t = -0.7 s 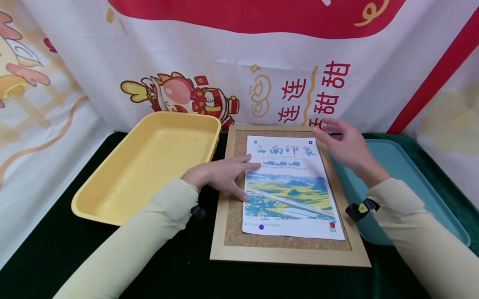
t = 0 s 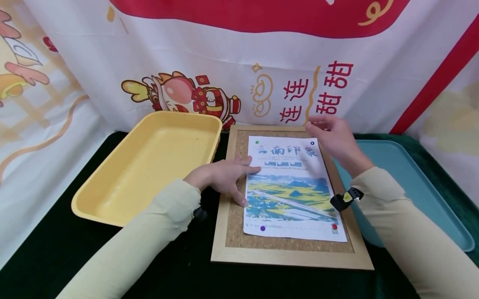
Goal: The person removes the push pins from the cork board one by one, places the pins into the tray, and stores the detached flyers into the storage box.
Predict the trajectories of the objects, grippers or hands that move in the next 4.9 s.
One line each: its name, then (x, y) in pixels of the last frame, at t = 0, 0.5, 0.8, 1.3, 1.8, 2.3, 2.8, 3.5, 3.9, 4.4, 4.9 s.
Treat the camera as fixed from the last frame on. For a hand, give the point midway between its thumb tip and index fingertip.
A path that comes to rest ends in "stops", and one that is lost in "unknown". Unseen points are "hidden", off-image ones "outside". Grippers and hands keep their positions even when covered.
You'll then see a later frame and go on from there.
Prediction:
right hand: (301, 121) (287, 122) (276, 125) (264, 128) (260, 135) (259, 140) (257, 140) stops

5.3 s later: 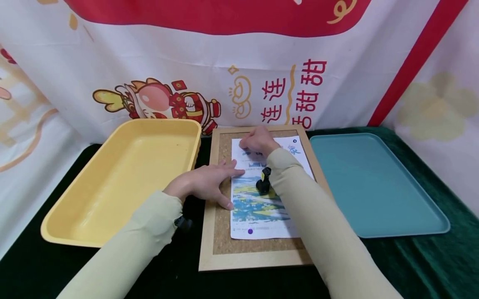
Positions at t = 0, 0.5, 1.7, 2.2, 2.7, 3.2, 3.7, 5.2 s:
right hand: (237, 145) (237, 145) (243, 141) (257, 132) (276, 130) (285, 131) (291, 127) (313, 126)

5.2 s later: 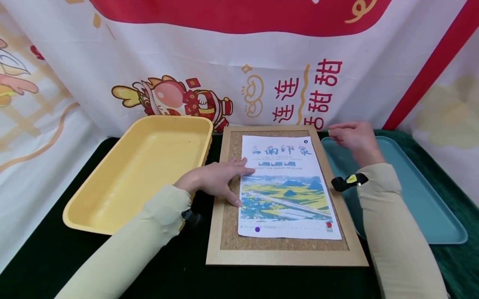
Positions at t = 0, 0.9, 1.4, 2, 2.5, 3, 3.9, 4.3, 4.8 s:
right hand: (325, 127) (331, 139) (332, 141) (336, 141) (336, 142) (337, 142) (337, 140) (334, 135) (331, 128)

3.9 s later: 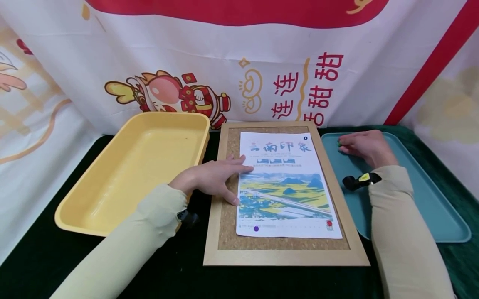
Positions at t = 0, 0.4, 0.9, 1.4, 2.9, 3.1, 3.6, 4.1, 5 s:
right hand: (337, 137) (334, 131) (331, 124) (329, 122) (310, 124) (308, 125) (306, 130) (304, 136) (303, 139)

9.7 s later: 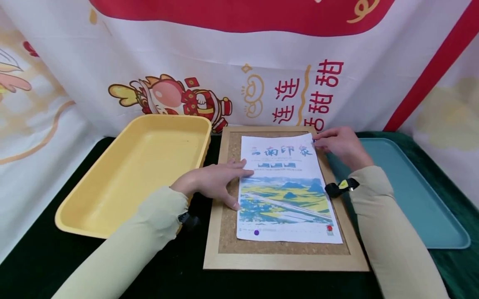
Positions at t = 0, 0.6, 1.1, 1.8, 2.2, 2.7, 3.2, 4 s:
dark blue push pin: (314, 140) (321, 136) (328, 136) (336, 137) (339, 139) (347, 147) stops
right hand: (309, 140) (317, 134) (324, 134) (332, 134) (333, 137) (345, 143) stops

